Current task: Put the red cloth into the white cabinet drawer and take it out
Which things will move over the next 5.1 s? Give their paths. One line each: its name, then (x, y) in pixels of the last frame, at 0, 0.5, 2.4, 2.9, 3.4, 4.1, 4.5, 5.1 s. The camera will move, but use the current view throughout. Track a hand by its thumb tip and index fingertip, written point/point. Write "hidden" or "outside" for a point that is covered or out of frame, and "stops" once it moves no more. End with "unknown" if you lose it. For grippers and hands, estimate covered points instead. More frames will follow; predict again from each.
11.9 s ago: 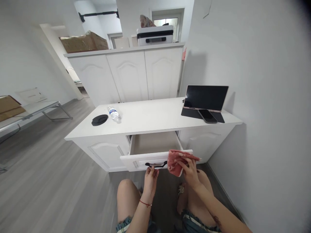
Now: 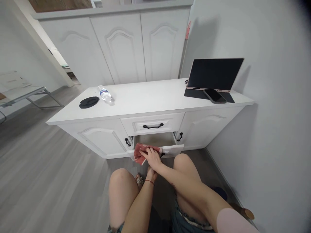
red patterned cloth: (142, 153) (146, 154) (143, 161) (139, 159) (160, 157) (183, 153) (180, 150) (176, 150)
left hand: (154, 160)/(154, 156) (156, 160)/(154, 155) (138, 162)/(136, 161) (133, 164)/(131, 164) (150, 157)/(147, 157) (154, 153)/(150, 153) (152, 147)/(150, 147) unknown
right hand: (146, 155)/(139, 151) (147, 158)/(143, 156) unknown

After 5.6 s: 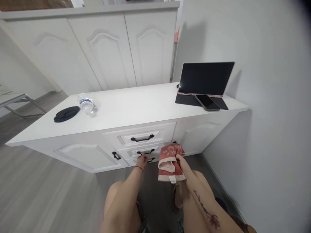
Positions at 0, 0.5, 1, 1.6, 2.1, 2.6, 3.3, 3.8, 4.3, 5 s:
red patterned cloth: (165, 170) (160, 176) (154, 174) (155, 175) (159, 177) (160, 202) (147, 207) outside (125, 225) outside
left hand: (145, 152)/(144, 151) (149, 174)/(151, 169) (144, 182)/(145, 173) (147, 175)/(143, 160) (152, 187)/(148, 166) (151, 227)/(149, 186) unknown

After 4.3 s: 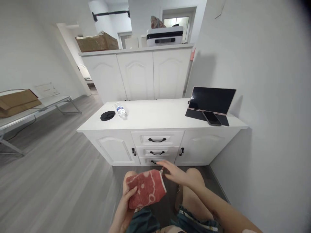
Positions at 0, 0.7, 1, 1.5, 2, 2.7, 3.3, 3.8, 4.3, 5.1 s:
red patterned cloth: (146, 188) (134, 195) (131, 192) (120, 175) (143, 142) hidden hidden (145, 142) (153, 140) (169, 142)
white drawer with black handle: (157, 138) (158, 140) (158, 145) (159, 153) (159, 157) stops
left hand: (139, 186)/(138, 179) (127, 194)/(124, 187) (122, 192)/(120, 184) (107, 173)/(107, 169) (140, 139)/(138, 140) unknown
right hand: (165, 172)/(155, 164) (157, 147)/(157, 145) (157, 155)/(156, 154) (158, 167)/(156, 167) (158, 174)/(155, 174) (158, 177)/(156, 177) stops

